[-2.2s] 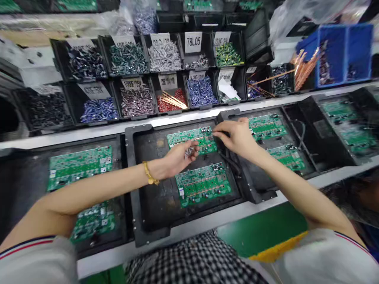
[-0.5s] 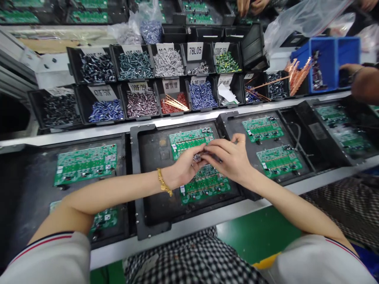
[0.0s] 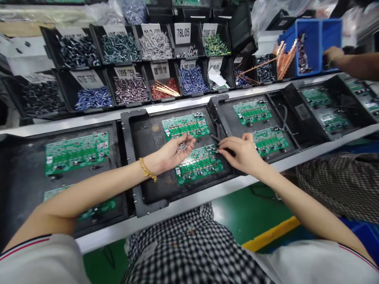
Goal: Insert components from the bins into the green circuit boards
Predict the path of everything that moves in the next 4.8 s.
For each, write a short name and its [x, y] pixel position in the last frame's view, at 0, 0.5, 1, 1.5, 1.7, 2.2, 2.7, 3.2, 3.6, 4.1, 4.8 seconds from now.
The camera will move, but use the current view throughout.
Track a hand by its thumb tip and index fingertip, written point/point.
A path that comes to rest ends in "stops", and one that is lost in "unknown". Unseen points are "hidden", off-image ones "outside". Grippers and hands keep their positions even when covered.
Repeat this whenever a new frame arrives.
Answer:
black tray with two green circuit boards: [181, 153] [181, 153] [181, 153] [181, 153] [181, 153] [214, 142] [217, 140] stops
black tray with two green circuit boards: [62, 181] [62, 181] [69, 181] [91, 177] [106, 169] [116, 172] [123, 168] stops
handful of small grey capacitors: [183, 147] hidden hidden hidden hidden [104, 180] [109, 169] [121, 150] [122, 151] [125, 150] hidden
right hand: [221, 148]/[221, 150] [218, 149]/[217, 152] [219, 149]/[219, 153] [219, 149]/[222, 148] [178, 186]/[178, 175] [169, 198]/[176, 196] [149, 171]/[155, 174] [148, 127]/[153, 131] [155, 126]/[158, 129] [156, 127]/[158, 129] [147, 117]/[150, 119]

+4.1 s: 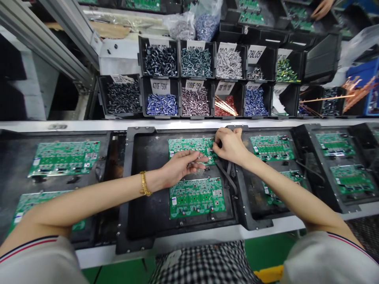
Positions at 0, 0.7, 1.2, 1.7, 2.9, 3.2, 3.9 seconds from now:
left hand: [199, 153]/[203, 157] [230, 126]/[229, 137] [207, 61]/[208, 61] unknown
right hand: [216, 143]/[218, 146] [238, 144]/[236, 145] [239, 169]/[235, 172] [230, 184]/[227, 188] [222, 184]/[222, 184] [223, 186]/[220, 187] [226, 183]/[226, 187]

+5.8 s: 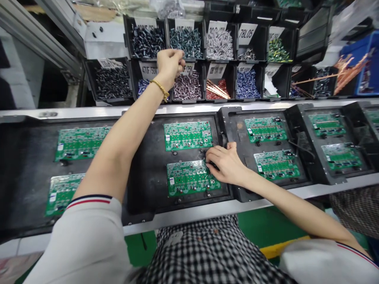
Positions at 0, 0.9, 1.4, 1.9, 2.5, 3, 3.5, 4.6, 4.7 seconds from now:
handful of small dark capacitors: [179, 62] [209, 164] [205, 162] [204, 166] [202, 152] [217, 141] [238, 137] hidden hidden
left hand: [181, 53]/[183, 55] [213, 156]/[217, 167] [211, 156]/[216, 157] [214, 152]/[213, 165] [205, 142]/[210, 144] [220, 133]/[225, 132] [240, 130]/[242, 143] [124, 93]/[116, 91] [125, 95]/[117, 92]
right hand: [209, 163]/[210, 164] [217, 161]/[214, 161] [223, 161]/[220, 162] [221, 160]/[219, 161] [213, 121]/[210, 123] [222, 121]/[220, 122] [244, 137]/[240, 138] [241, 122]/[238, 122] [242, 121]/[239, 122]

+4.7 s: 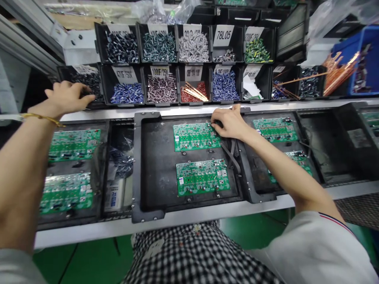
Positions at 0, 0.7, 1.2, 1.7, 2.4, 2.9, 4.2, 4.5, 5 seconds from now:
black tray with two green circuit boards: [188, 161] [188, 161] [188, 161] [204, 158] stops
handful of small black capacitors: hidden hidden hidden [176, 181] [149, 161] [142, 157] [226, 152] stops
right hand: [215, 125]/[214, 126] [215, 126]/[214, 126] [215, 126]/[214, 126] [227, 125]/[225, 126] [226, 174]/[229, 176] [161, 146]/[159, 150] [240, 157]/[235, 161] [241, 157]/[236, 162] [241, 158]/[238, 164]

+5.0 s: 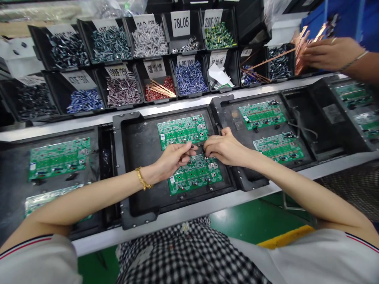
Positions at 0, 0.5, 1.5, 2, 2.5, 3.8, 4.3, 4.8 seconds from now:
handful of small black capacitors: [191, 149] [190, 130] [186, 97] [182, 118] hidden hidden hidden hidden
left hand: [194, 142]/[197, 150] [194, 112]/[198, 124] [189, 83]/[190, 92] [184, 109]/[186, 120] [180, 123]/[186, 119] [125, 83]/[136, 91] [75, 53]/[79, 65] unknown
right hand: [212, 152]/[211, 158] [201, 122]/[199, 126] [199, 111]/[201, 119] [188, 115]/[187, 119] [199, 109]/[200, 113] [200, 131]/[201, 137] [208, 149]/[210, 153] [206, 150]/[208, 153]

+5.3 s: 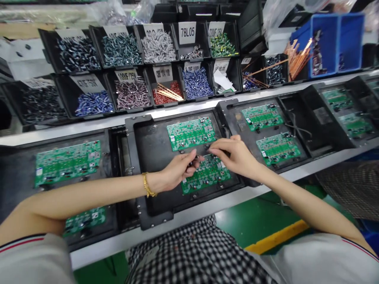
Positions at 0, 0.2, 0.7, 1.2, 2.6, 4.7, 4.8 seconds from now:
handful of dark blue capacitors: [195, 161] [200, 164] [194, 165] [187, 174] [170, 159] hidden hidden
left hand: [199, 150]/[203, 162] [206, 152]/[205, 168] [199, 156]/[203, 161] [192, 163]/[199, 170] [172, 150]/[173, 155] unknown
right hand: [212, 150]/[210, 155] [206, 162]/[204, 162] [225, 157]/[223, 158] [208, 164]/[210, 162] [175, 151]/[174, 151] [206, 120]/[210, 122] [205, 121]/[210, 122]

